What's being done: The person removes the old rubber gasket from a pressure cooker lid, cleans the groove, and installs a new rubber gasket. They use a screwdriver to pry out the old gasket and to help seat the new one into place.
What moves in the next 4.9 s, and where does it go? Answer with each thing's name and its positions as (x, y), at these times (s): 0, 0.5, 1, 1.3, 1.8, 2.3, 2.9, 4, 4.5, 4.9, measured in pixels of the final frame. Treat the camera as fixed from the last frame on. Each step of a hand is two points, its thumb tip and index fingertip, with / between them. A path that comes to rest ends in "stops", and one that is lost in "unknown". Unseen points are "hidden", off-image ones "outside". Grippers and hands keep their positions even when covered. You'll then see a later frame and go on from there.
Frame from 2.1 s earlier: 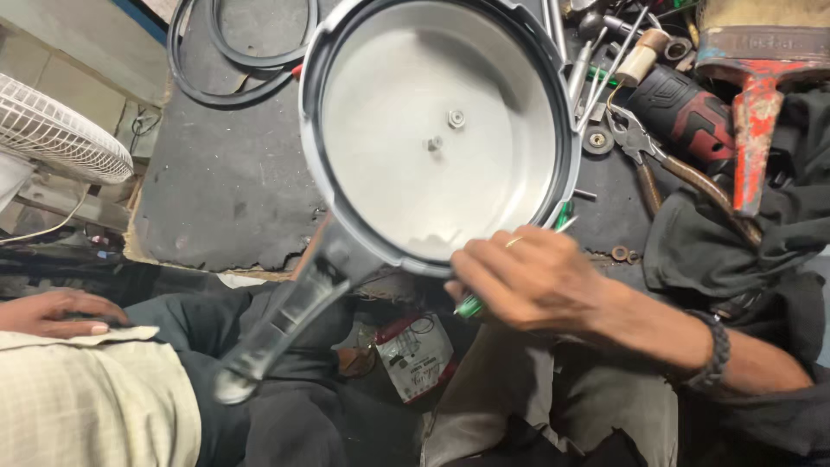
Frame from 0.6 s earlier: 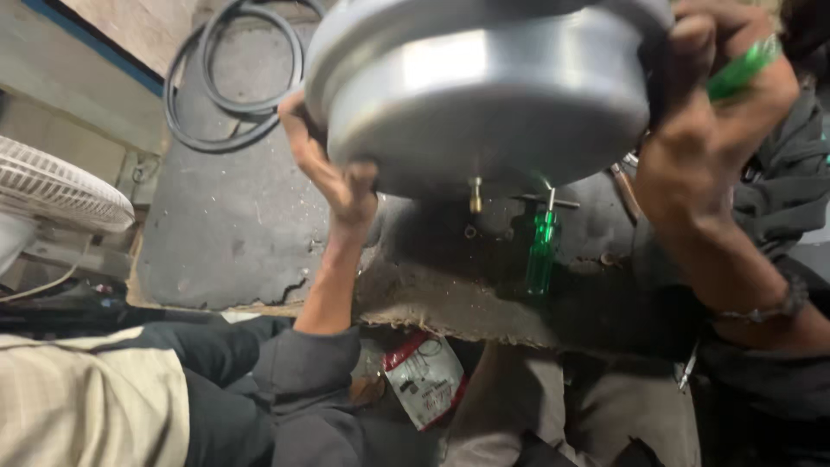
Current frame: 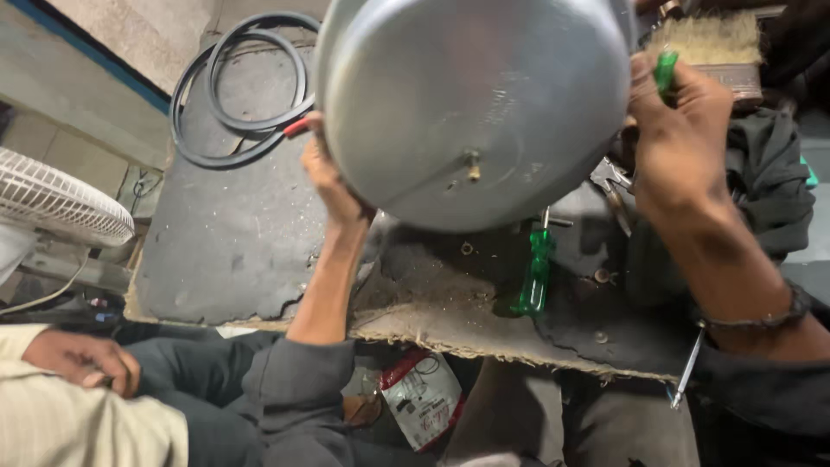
pressure cooker lid with black gasket: (477, 101) (475, 111) (469, 110) (466, 108) (466, 101) (463, 96) (435, 153) (448, 184) stops
small green tester screwdriver: (664, 75) (651, 89) (648, 88) (645, 89) (643, 91) (680, 90) (612, 165) (592, 199) (508, 189) (508, 188)
left hand: (309, 123)/(363, 137) (317, 119)/(368, 137) (314, 116)/(364, 137) (309, 121)/(360, 143) (312, 120)/(355, 149) (294, 137)/(349, 140) (297, 124)/(346, 88) (315, 124)/(358, 104) (308, 114)/(361, 105) (310, 109)/(364, 104)
right hand: (640, 56)/(611, 84) (622, 66)/(596, 92) (616, 70)/(597, 96) (610, 74)/(588, 92) (610, 74)/(589, 105) (627, 71)/(618, 61) (560, 159)/(576, 114) (561, 184)/(542, 169) (499, 205)/(494, 173) (495, 204)/(495, 173)

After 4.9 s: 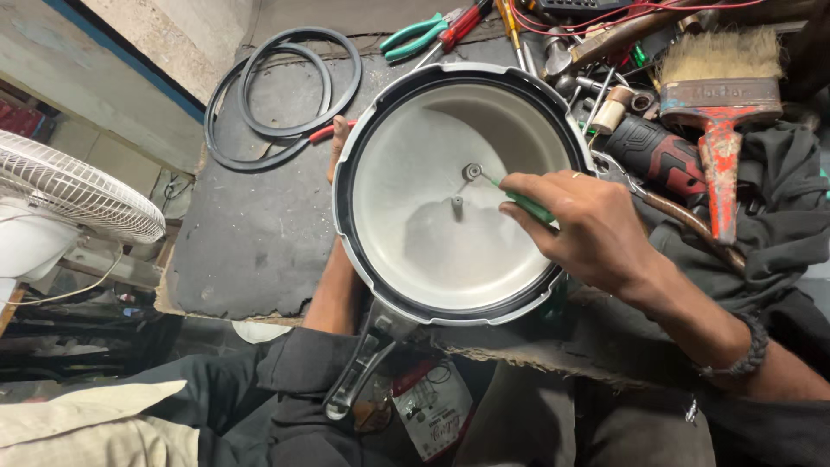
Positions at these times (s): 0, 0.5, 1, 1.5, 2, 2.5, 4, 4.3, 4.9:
small green tester screwdriver: (519, 198) (581, 142) (569, 153) (573, 147) (572, 101) (572, 114) (604, 129) (600, 133) (568, 123)
left hand: (336, 121)/(385, 117) (335, 124)/(381, 129) (336, 125)/(383, 129) (337, 126)/(384, 124) (334, 121)/(384, 115) (337, 123)/(382, 120) (359, 136)/(403, 113) (354, 132)/(392, 110) (365, 138)/(404, 113)
right hand: (506, 213)/(507, 184) (555, 155)/(572, 127) (550, 163)/(559, 141) (550, 158)/(565, 135) (548, 160)/(568, 114) (543, 172)/(566, 121) (558, 177)/(588, 136) (551, 177)/(583, 134) (545, 183)/(565, 133)

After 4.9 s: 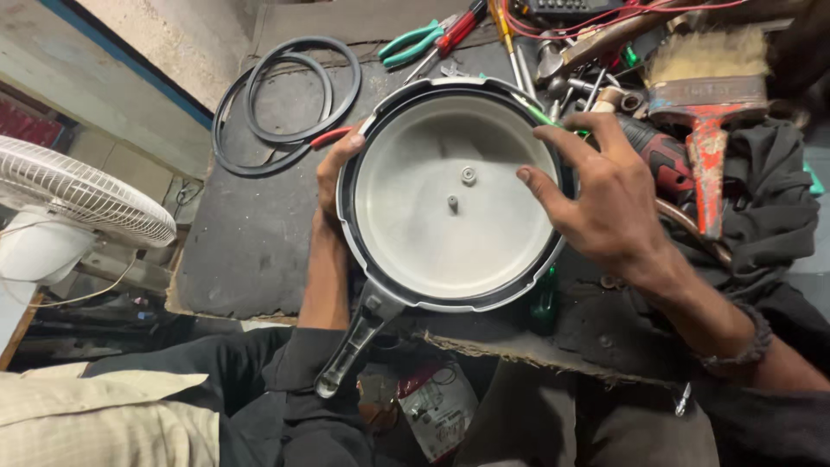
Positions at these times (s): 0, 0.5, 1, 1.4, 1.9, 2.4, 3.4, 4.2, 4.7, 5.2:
pressure cooker lid with black gasket: (455, 195) (434, 168) (315, 94) (300, 108) (322, 106) (317, 110) (317, 111) (324, 113) stops
small green tester screwdriver: (545, 119) (585, 89) (583, 94) (538, 150) (526, 163) (530, 172) (532, 159) (538, 166) (548, 140) (534, 196)
left hand: (356, 138)/(394, 114) (319, 139)/(352, 129) (236, 156)/(254, 130) (233, 167)/(244, 152) (238, 155)/(227, 148) (232, 158)/(222, 151) (234, 157)/(234, 147) (263, 150)/(256, 141) (302, 148)/(296, 137) (321, 146)/(313, 132)
right hand: (526, 176)/(543, 129) (558, 144)/(580, 111) (558, 147)/(582, 108) (525, 192)/(524, 154) (529, 187)/(529, 172) (526, 207)/(529, 177) (521, 209)/(526, 165) (517, 217)/(529, 169) (521, 204)/(537, 142) (521, 217)/(536, 187)

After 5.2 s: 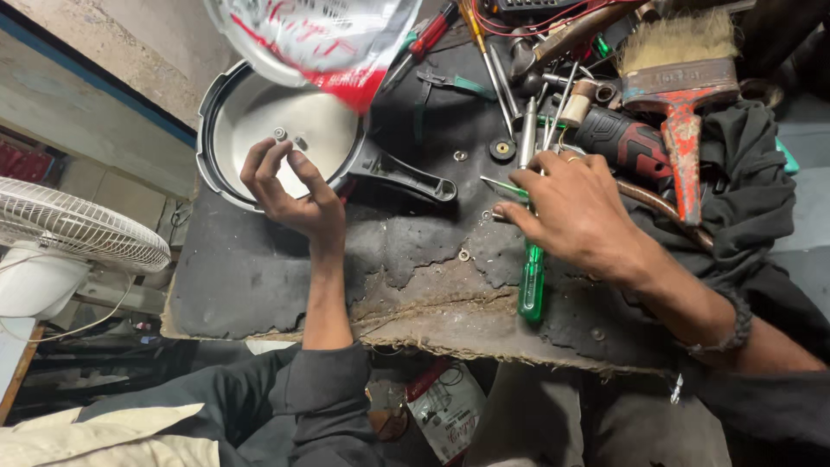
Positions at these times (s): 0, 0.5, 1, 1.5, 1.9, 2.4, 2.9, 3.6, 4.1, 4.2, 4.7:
pressure cooker lid without gasket: (311, 16) (326, 63) (293, 66) (273, 109) (294, 109) (403, 172) (418, 188) (438, 155) stops
red and white rubber gasket packet: (324, 32) (364, 75) (331, 83) (313, 104) (370, 111) (459, 205) (569, 151) (582, 43) (552, 68) (551, 75) (510, 156)
left hand: (297, 158)/(288, 145) (354, 140)/(312, 111) (307, 146)/(263, 117) (277, 158)/(240, 130) (276, 206)/(249, 144) (323, 190)/(331, 154) (344, 176)/(358, 173) (408, 82)/(418, 65) outside outside (407, 61)/(391, 53)
right hand: (503, 214)/(516, 183) (499, 200)/(512, 159) (405, 83)/(443, 16) (385, 97)/(414, 115) (459, 131)/(480, 165) (531, 244)/(541, 289) (647, 203)/(642, 234) (669, 91)/(677, 99) (696, 43)/(695, 22) (690, 51)/(693, 33) (620, 111)/(620, 101)

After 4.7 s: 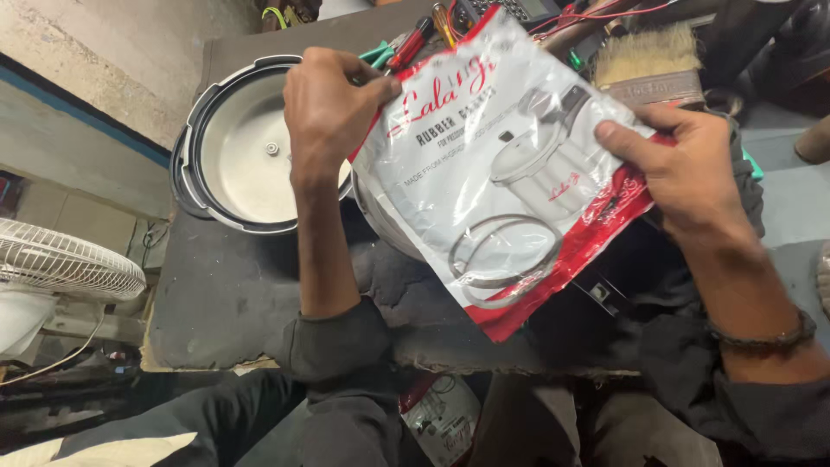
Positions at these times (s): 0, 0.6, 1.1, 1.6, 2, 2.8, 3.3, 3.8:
pressure cooker lid without gasket: (434, 188) (434, 188) (434, 188) (434, 188) (468, 177) (524, 134) (551, 133) (686, 100)
red and white rubber gasket packet: (499, 175) (460, 192) (467, 184) (464, 185) (466, 178) (476, 154) (484, 152) (519, 100)
left hand: (393, 86)/(376, 78) (375, 116)/(360, 114) (386, 99)/(373, 100) (402, 115)/(377, 108) (397, 115)/(381, 101) (398, 73)/(385, 59) (394, 62)/(386, 47) (409, 86)/(403, 53)
right hand: (603, 131)/(601, 119) (553, 190)/(537, 156) (550, 179)/(541, 151) (538, 171)/(557, 121) (539, 151)/(557, 129) (561, 153)/(567, 127) (558, 172)/(573, 130) (615, 119)/(647, 68)

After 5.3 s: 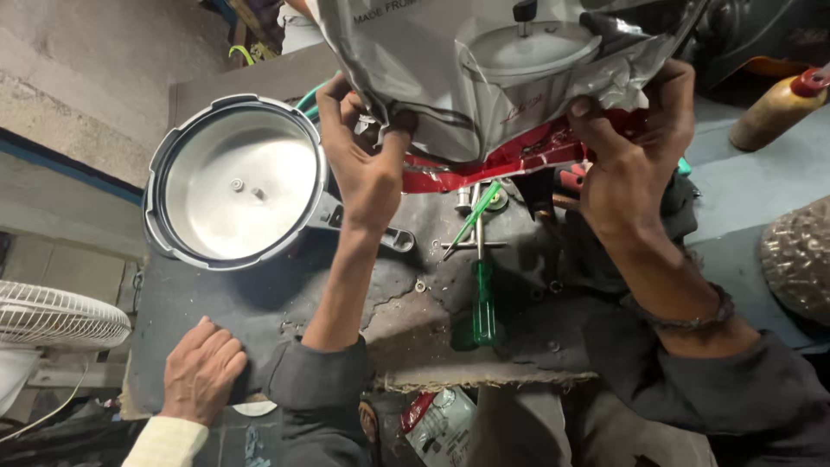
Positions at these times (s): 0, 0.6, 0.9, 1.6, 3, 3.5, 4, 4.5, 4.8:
pressure cooker lid without gasket: (506, 32) (523, 33) (531, 35) (529, 28) (503, 30) (455, 93) (427, 165) (458, 208) (458, 208)
red and white rubber gasket packet: (506, 58) (522, 57) (535, 56) (528, 51) (507, 52) (448, 101) (424, 165) (444, 177) (527, 293)
left hand: (399, 128)/(360, 75) (434, 143)/(379, 66) (444, 155)/(407, 91) (459, 159)/(383, 112) (405, 128)/(388, 114) (299, 100)/(274, 50) (335, 123)/(332, 94) (342, 124)/(343, 108) (434, 290)/(450, 291)
right hand: (582, 109)/(623, 78) (592, 107)/(626, 78) (596, 103)/(640, 68) (590, 112)/(641, 90) (582, 116)/(617, 74) (556, 135)/(572, 87) (499, 179)/(525, 182) (485, 230)/(491, 225) (545, 257)/(558, 197)

